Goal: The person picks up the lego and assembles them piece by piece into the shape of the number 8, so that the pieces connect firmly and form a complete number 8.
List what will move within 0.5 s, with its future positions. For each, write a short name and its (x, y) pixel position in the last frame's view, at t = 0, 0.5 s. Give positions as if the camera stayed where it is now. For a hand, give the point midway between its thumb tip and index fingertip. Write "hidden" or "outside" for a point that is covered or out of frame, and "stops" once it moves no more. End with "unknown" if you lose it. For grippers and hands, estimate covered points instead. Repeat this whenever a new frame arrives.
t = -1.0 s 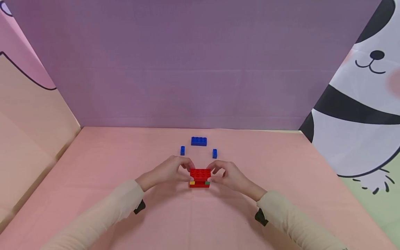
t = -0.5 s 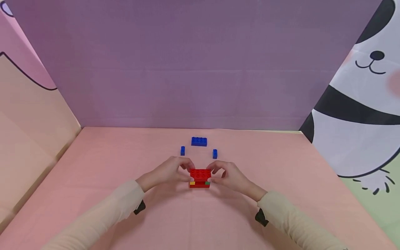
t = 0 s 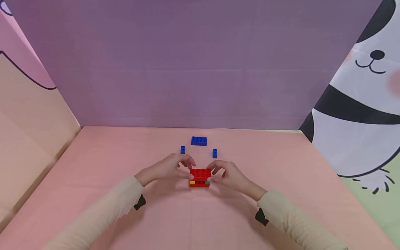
left hand: (202, 170) (199, 152)

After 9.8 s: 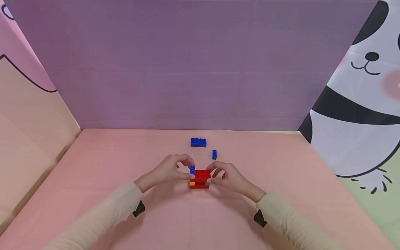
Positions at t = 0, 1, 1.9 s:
right hand: (214, 173) (216, 166) (222, 153)

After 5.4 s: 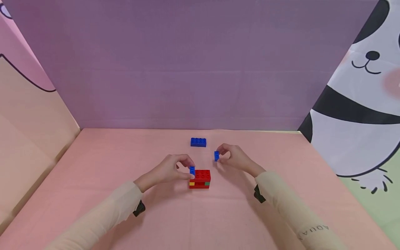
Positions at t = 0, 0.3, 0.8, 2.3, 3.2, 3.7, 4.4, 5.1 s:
small blue lego brick: (217, 156) (216, 158) (214, 162) (207, 171) stops
right hand: (225, 155) (224, 157) (221, 161) (215, 170) stops

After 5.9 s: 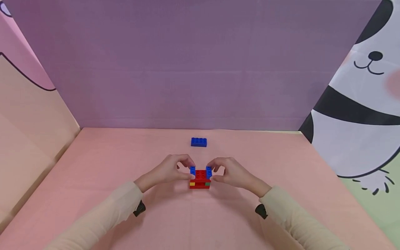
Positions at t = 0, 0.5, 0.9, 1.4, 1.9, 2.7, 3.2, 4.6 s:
left hand: (202, 170) (203, 170) (203, 170) (203, 170) (202, 170) (202, 170) (202, 170) (200, 144)

